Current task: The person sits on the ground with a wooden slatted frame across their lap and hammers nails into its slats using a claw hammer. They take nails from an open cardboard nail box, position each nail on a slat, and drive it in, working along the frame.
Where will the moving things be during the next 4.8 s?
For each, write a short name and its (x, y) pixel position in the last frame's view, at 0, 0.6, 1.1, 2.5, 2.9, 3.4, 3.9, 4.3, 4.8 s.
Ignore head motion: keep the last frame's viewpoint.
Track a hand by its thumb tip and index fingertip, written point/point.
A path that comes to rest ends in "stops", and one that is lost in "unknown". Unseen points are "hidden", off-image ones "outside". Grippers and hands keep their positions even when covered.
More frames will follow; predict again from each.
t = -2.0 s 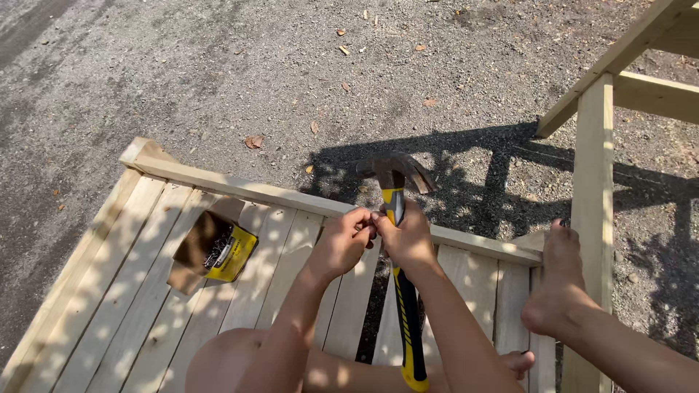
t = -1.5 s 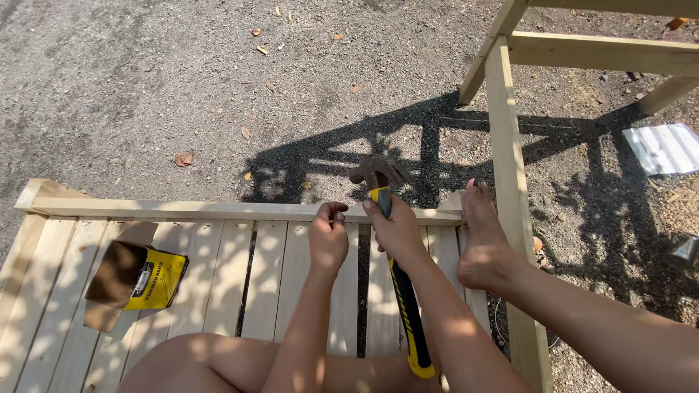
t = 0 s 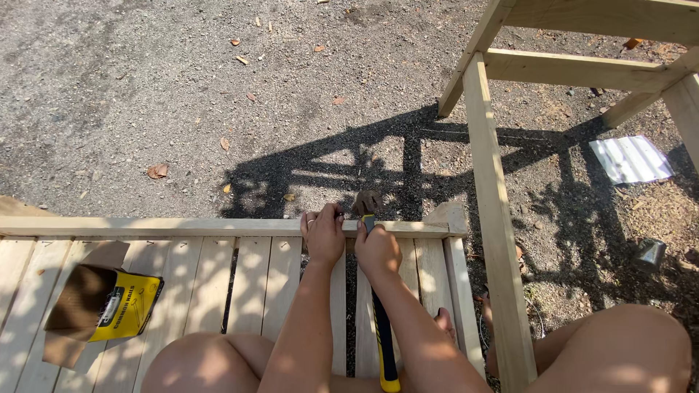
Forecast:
claw hammer with yellow and black handle: (377, 273) (375, 274) (376, 266) (398, 272) (400, 289) (397, 279) (398, 279) (395, 280) (385, 260)
small steel nail: (339, 215) (340, 218) (339, 215) (328, 208) (261, 252) (321, 241) (324, 241) stops
left hand: (339, 216)/(339, 212) (340, 217)/(338, 215) (342, 216)/(341, 213) (329, 211)/(331, 204) (269, 246)/(265, 241) (323, 238)/(317, 236) (325, 240)/(322, 240) stops
right hand: (360, 223)/(371, 241) (360, 225)/(369, 241) (360, 223)/(370, 239) (366, 238)/(381, 241) (379, 245)/(381, 250) (372, 240)/(377, 250) (374, 242)/(378, 252) (371, 242)/(378, 254) (364, 255)/(368, 245)

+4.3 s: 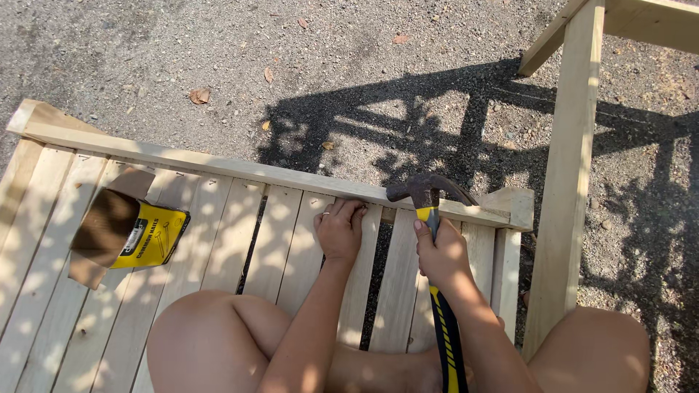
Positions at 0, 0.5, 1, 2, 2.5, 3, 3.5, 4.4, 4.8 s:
claw hammer with yellow and black handle: (436, 271) (428, 246) (420, 237) (414, 228) (420, 229) (379, 273) (400, 280) (460, 332) (486, 352)
yellow cardboard nail box: (129, 231) (129, 231) (129, 231) (129, 231) (129, 231) (126, 223) (265, 220) (305, 234) (305, 234)
small steel nail: (362, 209) (366, 208) (364, 206) (348, 197) hidden hidden hidden hidden hidden
left hand: (364, 209)/(361, 208) (365, 210)/(363, 207) (363, 209)/(363, 206) (347, 208)/(345, 196) (323, 199)/(322, 184) (152, 217)/(119, 203) (259, 238)/(264, 235) (312, 222)/(310, 217) (305, 213)/(306, 206)
right hand: (415, 221)/(421, 236) (404, 236)/(411, 224) (393, 231)/(405, 224) (390, 225)/(403, 219) (390, 216)/(405, 218) (346, 229)/(355, 241) (369, 232)/(379, 245) (452, 286)/(456, 295) (481, 298)/(488, 315)

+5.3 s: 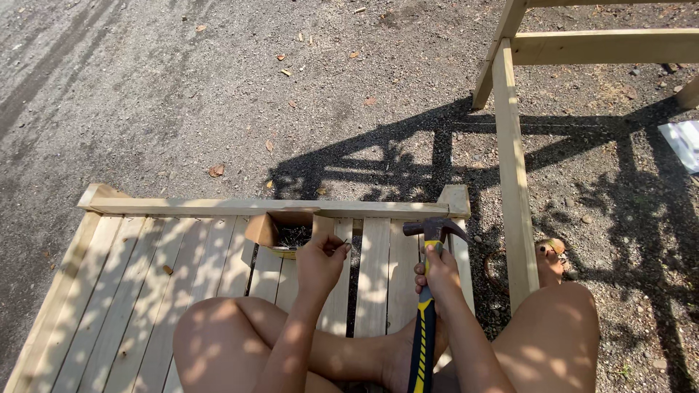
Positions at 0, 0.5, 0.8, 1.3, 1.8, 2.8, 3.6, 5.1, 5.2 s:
claw hammer with yellow and black handle: (427, 293) (418, 298) (412, 302) (415, 296) (435, 291) (418, 289) (426, 257) (422, 230) (415, 233)
small steel nail: (347, 245) (351, 254) (368, 248) (355, 247) (340, 261) (368, 222) (373, 222) (353, 221) (352, 222)
left hand: (348, 246)/(342, 246) (349, 250)/(346, 250) (370, 243)/(367, 242) (359, 251)/(353, 240) (346, 261)/(340, 252) (370, 219)/(367, 219) (375, 223)/(372, 223) (359, 230)/(352, 220) (359, 230)/(351, 221)
right hand: (430, 246)/(421, 252) (426, 253)/(416, 259) (410, 258)/(405, 266) (416, 253)/(411, 264) (437, 245)/(429, 253) (411, 250)/(407, 260) (409, 228)/(412, 238) (400, 230)/(406, 226) (392, 231)/(410, 238)

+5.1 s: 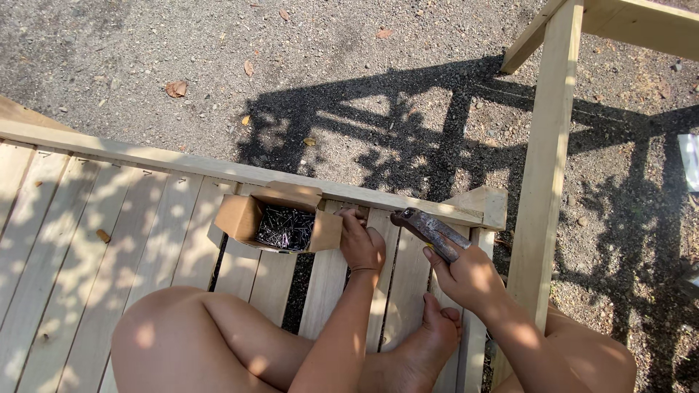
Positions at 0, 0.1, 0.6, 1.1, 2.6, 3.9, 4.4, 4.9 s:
claw hammer with yellow and black handle: (453, 257) (440, 252) (471, 252) (502, 308) (471, 323) (455, 310) stops
small steel nail: (360, 216) (359, 216) (364, 219) (400, 226) (404, 224) (409, 208) (398, 219) (400, 221)
left hand: (366, 227)/(361, 215) (365, 228)/(359, 216) (368, 227)/(362, 215) (409, 234)/(396, 227) (408, 247)/(403, 243) (414, 224)/(410, 212) (396, 247)/(401, 233) (400, 226)/(396, 219)
right hand: (427, 252)/(432, 243) (413, 245)/(431, 255) (448, 240)/(456, 235) (484, 255)/(481, 265) (464, 277)/(466, 284) (448, 264)/(452, 273) stops

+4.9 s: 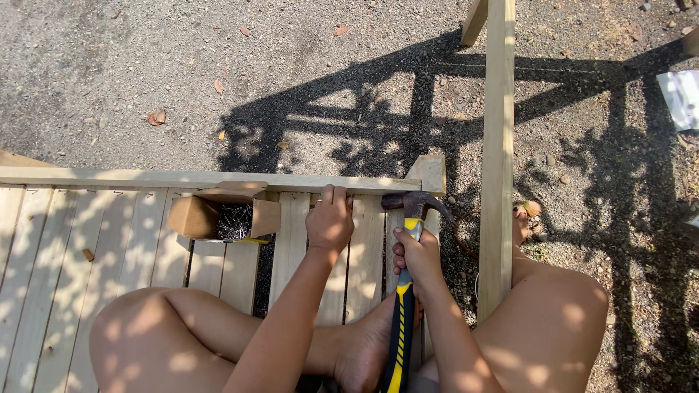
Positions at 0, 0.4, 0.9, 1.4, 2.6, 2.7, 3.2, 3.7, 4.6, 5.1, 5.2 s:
claw hammer with yellow and black handle: (406, 271) (406, 270) (407, 270) (406, 271) (406, 275) (405, 274) (382, 275) (344, 287) (362, 293) (379, 293) (391, 293)
small steel nail: (348, 196) (354, 204) (360, 214) (354, 200) (336, 189) (329, 170) hidden hidden hidden hidden hidden
left hand: (349, 202)/(345, 195) (335, 170)/(319, 167) (362, 221)/(363, 215) (358, 232)/(355, 211) (335, 190)/(329, 190) (328, 174)/(323, 174) (228, 201)/(228, 193) (256, 199)/(258, 202) (242, 204)/(238, 199) (313, 229)/(307, 225) (319, 230)/(313, 224)
right hand: (395, 230)/(398, 237) (395, 230)/(399, 236) (396, 229)/(397, 235) (396, 230)/(398, 236) (396, 231)/(399, 237) (396, 231)/(399, 237) (365, 236)/(369, 241) (319, 258)/(327, 262) (340, 265)/(345, 266) (362, 259)/(367, 261) (375, 253)/(379, 260)

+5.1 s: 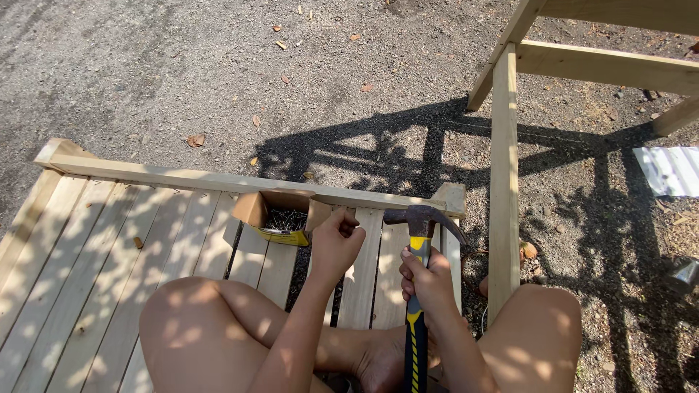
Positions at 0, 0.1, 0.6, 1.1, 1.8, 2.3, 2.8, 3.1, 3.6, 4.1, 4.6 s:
claw hammer with yellow and black handle: (417, 284) (427, 286) (490, 208) (466, 202) (469, 221) (466, 238) (461, 236) (465, 239) (480, 232) (464, 201) (466, 217)
small steel nail: (355, 227) (357, 229) (392, 213) (393, 217) (398, 217) (396, 218) (397, 216) (396, 216) (397, 212) (376, 197) (380, 203)
left hand: (360, 229)/(354, 226) (362, 232)/(356, 228) (392, 214)/(392, 213) (391, 220)/(392, 218) (397, 219)/(396, 217) (395, 221)/(396, 216) (395, 219)/(397, 214) (395, 219)/(396, 215) (396, 216)/(398, 209) (372, 191)/(374, 198) (376, 197)/(378, 204)
right hand: (404, 254)/(407, 257) (415, 250)/(417, 257) (468, 190)/(466, 192) (445, 205)/(447, 206) (446, 224)/(454, 227) (440, 238)/(435, 222) (436, 235)/(434, 223) (437, 237)/(439, 225) (456, 234)/(453, 220) (444, 202)/(445, 198) (448, 217)/(450, 204)

